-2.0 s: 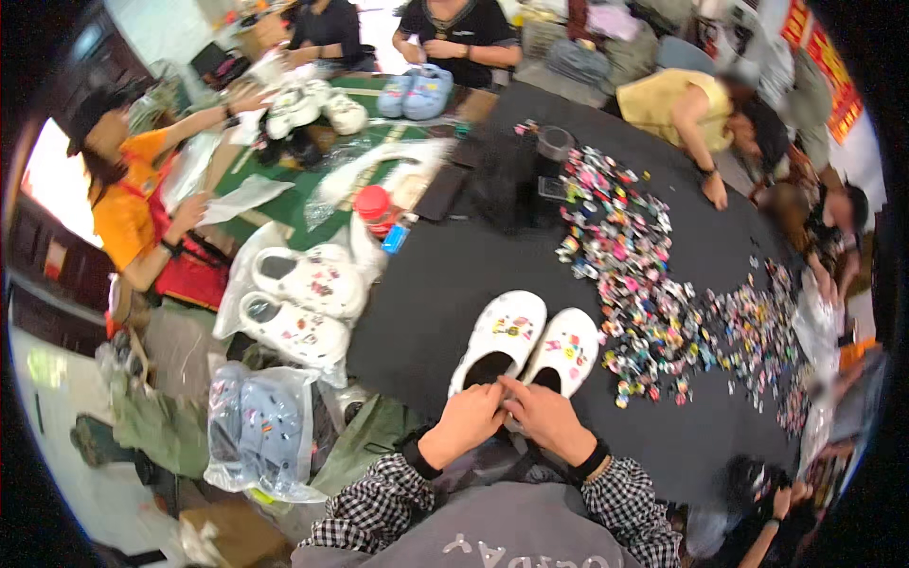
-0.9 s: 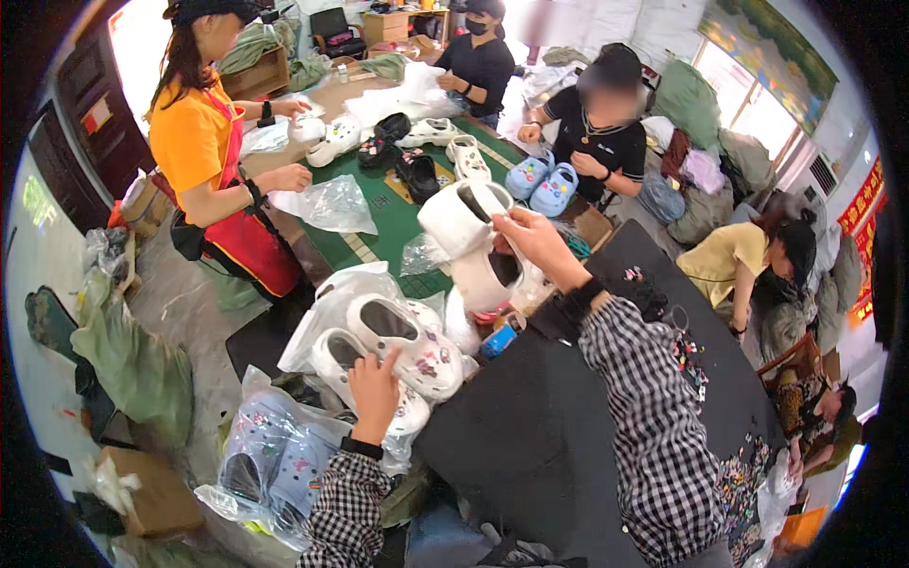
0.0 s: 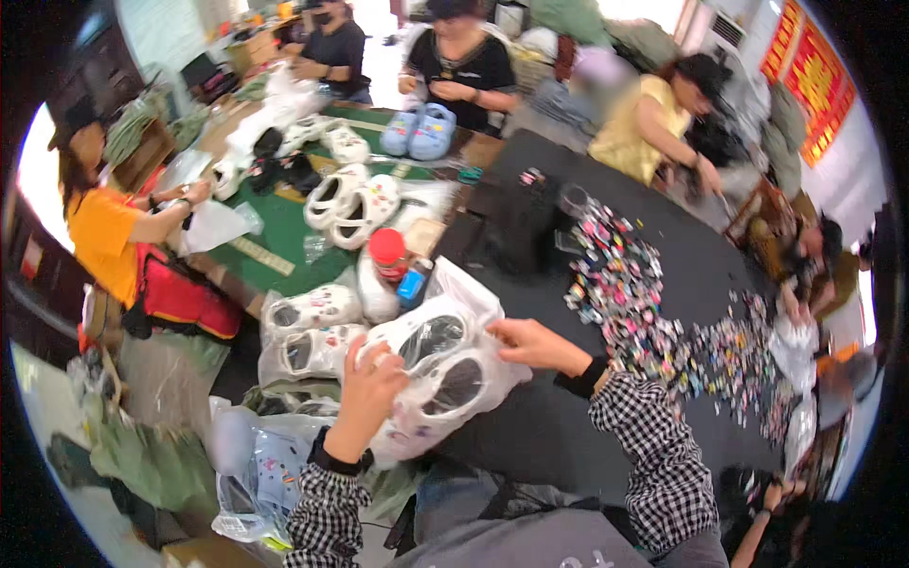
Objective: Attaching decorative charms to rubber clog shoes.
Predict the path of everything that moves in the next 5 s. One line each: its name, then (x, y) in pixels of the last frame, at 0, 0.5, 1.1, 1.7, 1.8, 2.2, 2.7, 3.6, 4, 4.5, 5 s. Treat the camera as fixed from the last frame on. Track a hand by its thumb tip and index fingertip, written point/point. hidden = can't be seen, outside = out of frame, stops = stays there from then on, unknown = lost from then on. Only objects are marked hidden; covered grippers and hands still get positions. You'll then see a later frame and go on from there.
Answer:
white clog with bear and purple charms: (438, 402) (490, 415) (505, 414) (534, 413) (534, 414) (499, 412) (471, 414) (511, 442) (521, 440) (556, 418) (577, 437)
white clog with star and lips charms: (416, 338) (512, 360) (513, 360) (541, 364) (542, 363) (516, 358) (480, 353) (522, 383) (543, 385) (583, 353) (580, 372)
clear plastic shoe bag: (440, 362) (523, 388) (527, 394) (554, 392) (557, 391) (531, 390) (496, 388) (541, 404) (543, 405) (558, 382) (526, 376)
left hand: (401, 393)/(404, 391) (432, 347)/(433, 350) (474, 374)/(482, 354) (513, 385)/(524, 372) (515, 391)/(525, 378) (444, 375)/(444, 345) (406, 364)/(390, 349) (420, 346)/(447, 344) (425, 344)/(435, 349) (468, 396)/(476, 397) (416, 371)/(425, 377)
right hand: (493, 355)/(483, 332) (544, 429)/(540, 424) (617, 515)/(617, 510) (665, 497)/(662, 494) (652, 474)/(651, 470) (565, 400)/(558, 395) (514, 411)/(535, 365) (574, 422)/(568, 408) (597, 437)/(594, 423) (631, 422)/(634, 403) (651, 421)/(642, 409)

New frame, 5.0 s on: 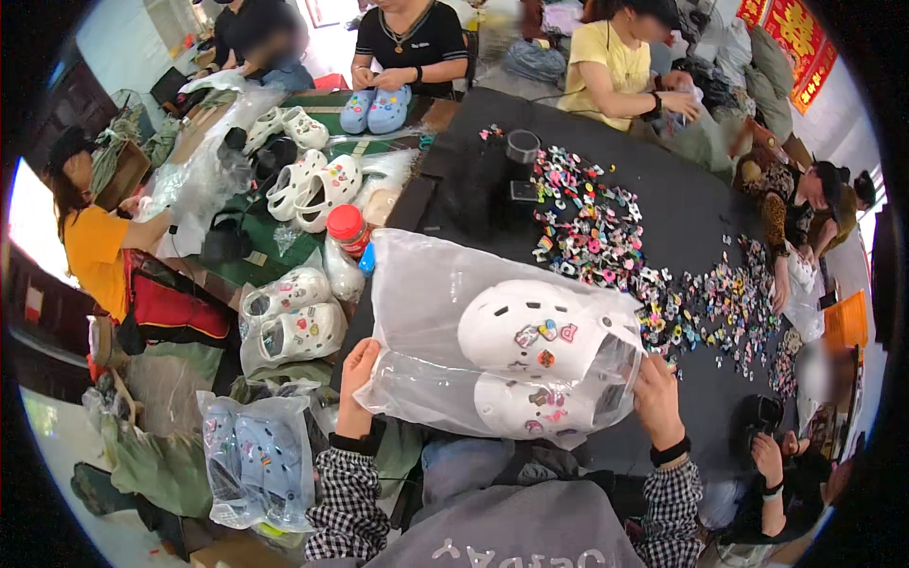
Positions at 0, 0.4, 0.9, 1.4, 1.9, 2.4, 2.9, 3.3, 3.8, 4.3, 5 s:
white clog with bear and purple charms: (544, 403) (563, 419) (558, 428) (573, 388) (640, 443) (574, 416) (514, 344) (460, 353) (457, 339) stops
white clog with star and lips charms: (543, 331) (543, 377) (566, 375) (599, 312) (638, 377) (585, 343) (570, 310) (540, 344) (519, 351) stops
clear plastic shoe bag: (483, 338) (509, 394) (501, 393) (494, 304) (413, 332) (297, 152) (377, 141) (377, 141) (377, 141) hidden hidden
left hand: (377, 342)/(387, 348) (410, 326)/(431, 318) (414, 365)/(401, 377) (443, 350)/(446, 334) (305, 341)/(304, 327) (215, 187)/(199, 174) (397, 310)/(406, 298) (438, 347)/(428, 320) (440, 344)/(439, 309) (431, 349)/(436, 325) (528, 348)/(537, 339)
right hand: (636, 383)/(624, 370) (619, 394)/(617, 386) (637, 406)/(633, 400) (666, 375)/(660, 364) (713, 396)/(707, 385) (659, 390)/(649, 379) (579, 368)/(580, 347) (519, 405)/(515, 387) (517, 396)/(537, 359) (587, 402)/(590, 382) (612, 384)/(622, 368)

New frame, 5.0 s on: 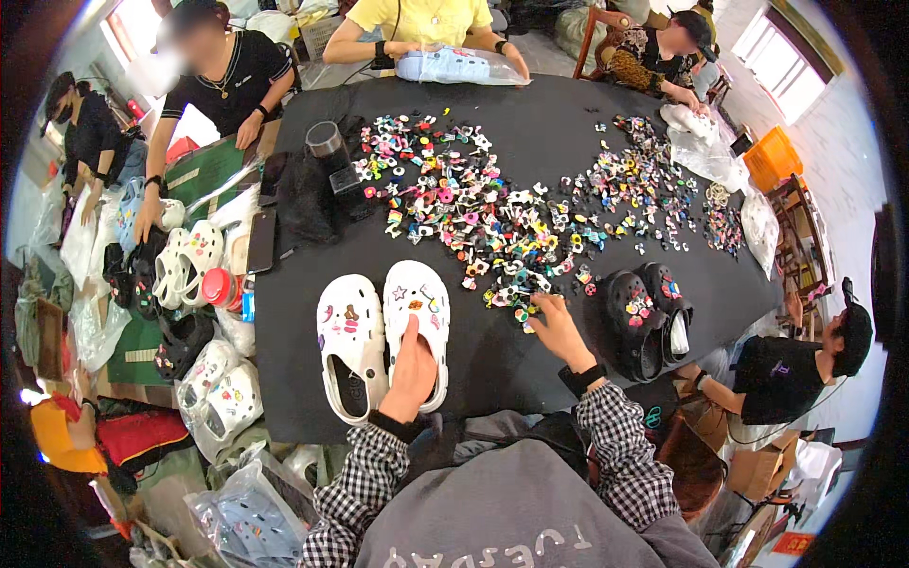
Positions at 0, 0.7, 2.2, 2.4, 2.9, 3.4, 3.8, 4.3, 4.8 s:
small teal-backed shoe charm: hidden hidden (565, 265) (569, 266) (566, 260) (564, 268) (448, 308) hidden hidden
left hand: (419, 326)/(427, 311) (407, 324)/(424, 311) (404, 346)/(415, 332) (408, 347)/(418, 332) (415, 350)/(419, 335) (420, 350)/(418, 332) (424, 351)/(422, 334) (426, 352)/(426, 338) (432, 351)/(433, 335)
right hand: (532, 320)/(535, 301) (531, 331)/(533, 312) (567, 273)/(562, 261) (573, 273)/(566, 260) (567, 267)/(563, 257) (562, 270)/(564, 260) (454, 314)/(452, 305) (416, 333)/(421, 325) (418, 337)/(421, 330)

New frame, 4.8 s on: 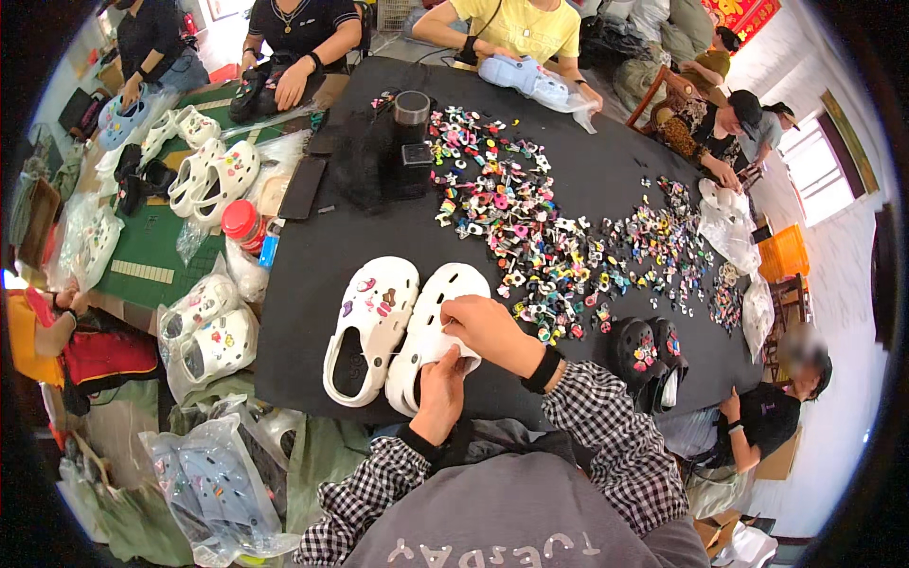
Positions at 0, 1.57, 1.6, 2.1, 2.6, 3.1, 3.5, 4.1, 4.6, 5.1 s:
white clog with star and lips charms: (439, 331) (439, 338) (438, 338) (444, 330) (456, 334) (457, 337) (452, 341) (454, 342) (458, 340) (465, 336)
left hand: (455, 347)/(457, 331) (459, 353)/(465, 353) (458, 353)/(465, 351) (428, 341)/(447, 331) (434, 336)/(455, 328) (426, 377)/(444, 362) (327, 378)/(332, 388) (356, 344)/(361, 337) (353, 320)/(361, 316) (359, 357)/(361, 341)
right hand: (449, 330)/(453, 324) (459, 333)/(438, 278) (458, 333)/(438, 278) (501, 320)/(497, 305) (495, 349)/(495, 324) (488, 357)/(497, 325) (495, 353)/(495, 325) (500, 353)/(498, 328) (497, 339)/(495, 322) (374, 338)/(380, 358)

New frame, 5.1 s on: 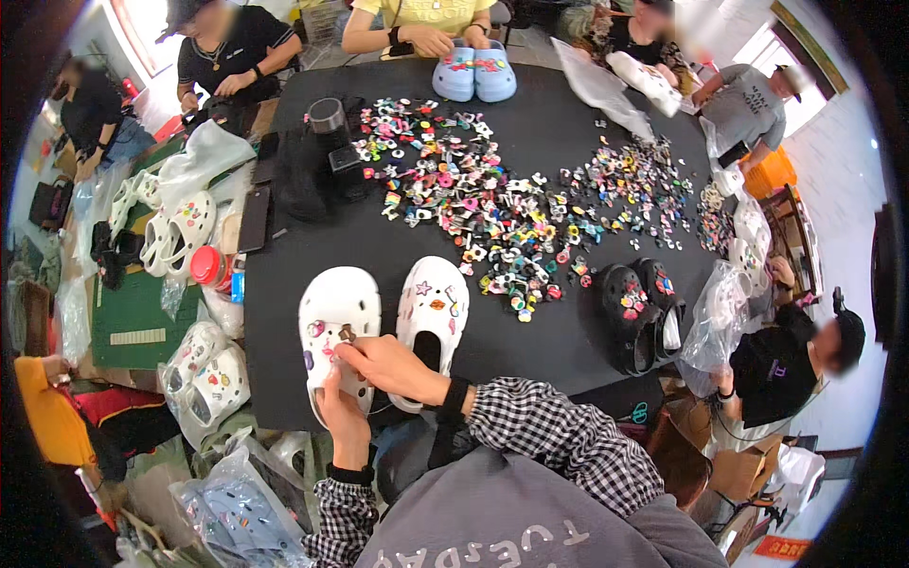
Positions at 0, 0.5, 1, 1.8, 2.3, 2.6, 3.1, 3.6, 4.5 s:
white clog with bear and purple charms: (338, 335) (337, 338) (347, 337) (344, 329) (354, 327) (359, 327) (357, 335) stops
left hand: (334, 369)/(335, 353) (341, 376)/(340, 358) (348, 371)/(347, 355) (332, 343)/(333, 345) (336, 331)/(346, 329) (347, 340)/(355, 339) (343, 357)/(347, 368) (343, 357)/(348, 369) (357, 352)/(364, 361)
right hand: (341, 347)/(356, 364) (345, 350)/(361, 366) (354, 351)/(366, 358) (363, 376)/(355, 361) (411, 357)/(403, 349) (381, 336)/(377, 327) (362, 352)/(358, 324) (360, 335)/(364, 327) (354, 332)/(366, 323)

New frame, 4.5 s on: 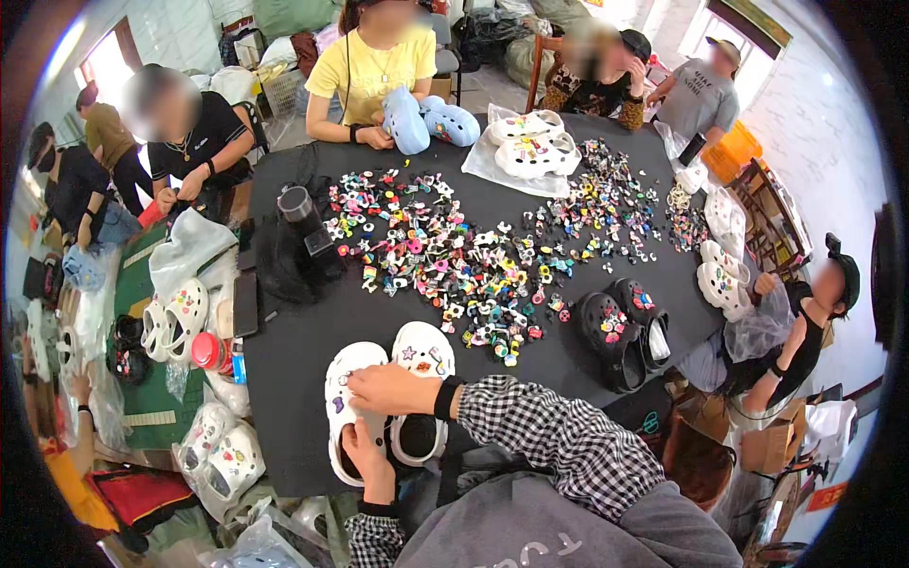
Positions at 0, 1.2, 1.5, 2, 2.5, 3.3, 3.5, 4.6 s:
left hand: (358, 418)/(366, 425) (337, 409)/(345, 408) (338, 407)/(348, 407) (337, 409)/(354, 412) (351, 407)/(361, 399) (340, 409)/(350, 411) (340, 406)/(352, 406) (343, 409)/(351, 396)
right hand: (352, 400)/(362, 390) (358, 396)/(360, 390) (370, 368)/(374, 375) (535, 301)/(527, 306) (539, 294)/(535, 289) (511, 333)/(501, 318) (522, 329)/(514, 317) (495, 310)/(484, 292)

